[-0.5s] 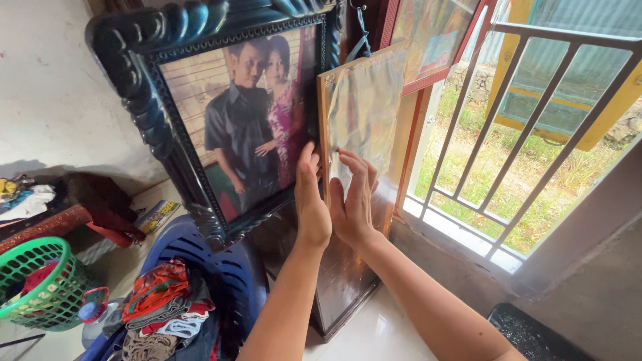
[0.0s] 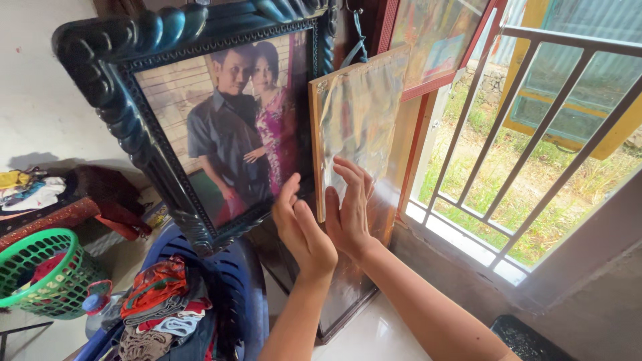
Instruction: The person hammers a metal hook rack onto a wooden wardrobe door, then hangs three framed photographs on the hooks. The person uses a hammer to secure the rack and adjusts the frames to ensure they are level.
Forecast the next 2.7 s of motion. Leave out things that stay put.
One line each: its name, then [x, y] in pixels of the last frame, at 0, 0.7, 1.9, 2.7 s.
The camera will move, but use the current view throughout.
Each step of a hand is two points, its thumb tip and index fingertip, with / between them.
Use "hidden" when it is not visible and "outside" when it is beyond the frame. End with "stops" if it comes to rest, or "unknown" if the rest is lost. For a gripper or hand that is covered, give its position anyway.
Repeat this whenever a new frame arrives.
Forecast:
light wooden framed photo collage: [359, 132] [352, 128] [365, 124] [359, 153]
left hand: [300, 202]/[293, 176] [407, 171]/[407, 127] [333, 209]/[335, 197] [249, 211]/[293, 177]
right hand: [332, 189]/[337, 165] [439, 116]/[414, 110] [427, 180]/[395, 178] [475, 264]/[432, 241]

